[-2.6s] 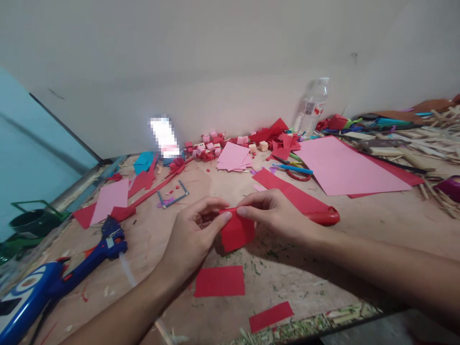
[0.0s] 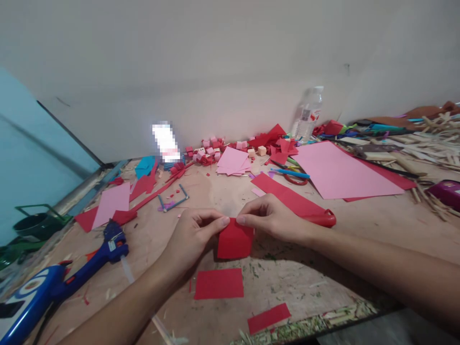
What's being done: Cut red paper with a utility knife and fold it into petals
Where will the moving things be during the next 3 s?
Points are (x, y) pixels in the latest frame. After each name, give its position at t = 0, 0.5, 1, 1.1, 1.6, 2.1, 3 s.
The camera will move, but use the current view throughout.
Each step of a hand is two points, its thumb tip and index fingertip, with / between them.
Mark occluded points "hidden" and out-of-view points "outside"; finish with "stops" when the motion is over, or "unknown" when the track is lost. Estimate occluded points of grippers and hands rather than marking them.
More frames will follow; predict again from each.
red paper square: (235, 239) (238, 224) (242, 223) (243, 225) (239, 220) (241, 224) (234, 196)
left hand: (234, 220)/(231, 232) (239, 219)/(236, 235) (240, 223)/(232, 246) (243, 226)/(235, 248) (239, 213)/(235, 229) (232, 216)/(233, 205) (226, 211)/(227, 218)
right hand: (234, 220)/(241, 233) (236, 208)/(242, 218) (240, 207)/(242, 217) (238, 207)/(243, 219) (238, 202)/(231, 200) (241, 206)/(234, 201) (239, 199)/(252, 211)

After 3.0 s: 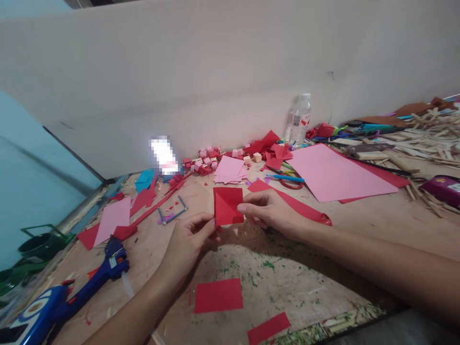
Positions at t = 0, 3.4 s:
red paper square: (229, 206) (236, 259)
left hand: (222, 221)/(224, 228) (237, 296)/(235, 253)

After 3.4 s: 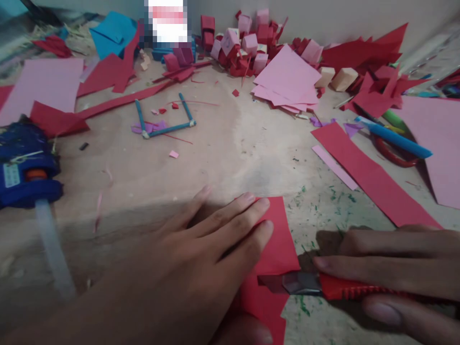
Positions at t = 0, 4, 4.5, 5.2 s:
red paper square: (273, 249) (276, 237) (280, 201) hidden
left hand: (269, 323)/(271, 236) outside/(274, 224) (272, 317)/(281, 222) unknown

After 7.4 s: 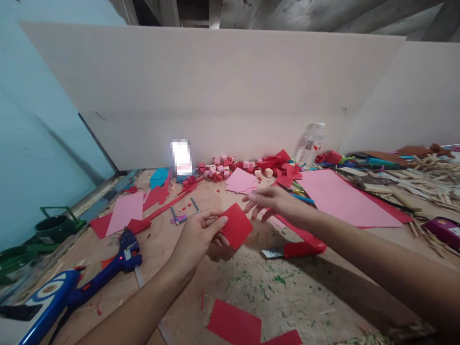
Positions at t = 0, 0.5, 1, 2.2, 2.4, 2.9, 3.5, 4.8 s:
red paper square: (234, 226) (240, 221) (237, 223) (243, 238) (245, 239) (248, 242) (249, 254) (244, 243)
left hand: (234, 216)/(229, 218) (239, 223)/(230, 217) (243, 222)/(233, 219) (252, 239)/(252, 250) (253, 239)/(253, 253) (249, 238)/(252, 253) (246, 238)/(244, 261) (241, 228)/(238, 250)
right hand: (244, 197)/(245, 205) (244, 227)/(250, 232) (251, 233)/(237, 224) (243, 234)/(250, 242) (243, 235)/(254, 242) (247, 229)/(254, 244) (242, 236)/(259, 246) (241, 251)/(255, 266)

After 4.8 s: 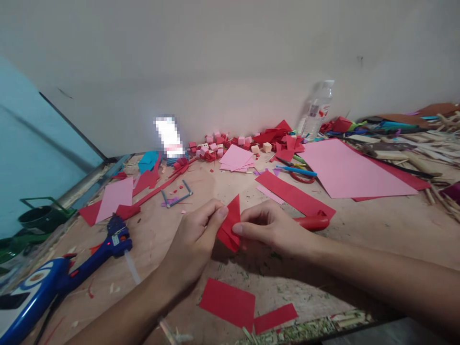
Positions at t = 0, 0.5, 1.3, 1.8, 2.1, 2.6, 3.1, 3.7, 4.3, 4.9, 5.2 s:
red paper square: (230, 224) (227, 223) (220, 240) (205, 221) (224, 221) (231, 213) (229, 220) (230, 222) (229, 222) (228, 229) (224, 225)
left hand: (228, 207)/(226, 232) (223, 204)/(216, 232) (232, 209)/(220, 230) (214, 193)/(203, 203) (234, 203)/(229, 220) (232, 212)/(233, 218) (225, 201)/(234, 213) (231, 211)/(234, 211) (231, 207)/(232, 220) (233, 211)/(235, 227) (232, 209)/(230, 223)
right hand: (228, 233)/(244, 247) (228, 232)/(243, 251) (228, 247)/(242, 261) (232, 235)/(220, 225) (240, 214)/(230, 221) (234, 212)/(237, 215) (240, 211)/(232, 210) (232, 212)/(232, 218) (233, 213)/(234, 220) (231, 217)/(233, 230) (231, 218)/(233, 232)

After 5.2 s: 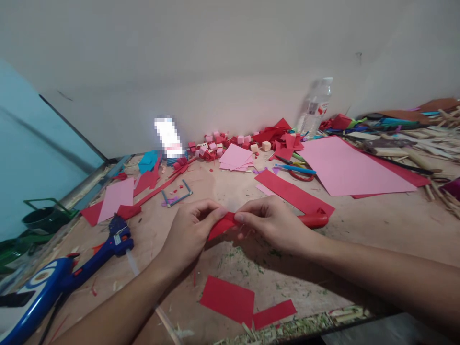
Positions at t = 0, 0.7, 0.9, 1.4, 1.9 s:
red paper square: (224, 224) (228, 227) (226, 231) (228, 236) (228, 272)
left hand: (231, 208)/(229, 222) (233, 211)/(231, 226) (233, 214)/(235, 228) (238, 220)/(236, 212) (235, 272)/(221, 229)
right hand: (231, 216)/(232, 231) (238, 215)/(245, 233) (239, 220)/(246, 235) (237, 219)/(244, 234) (248, 263)/(239, 270)

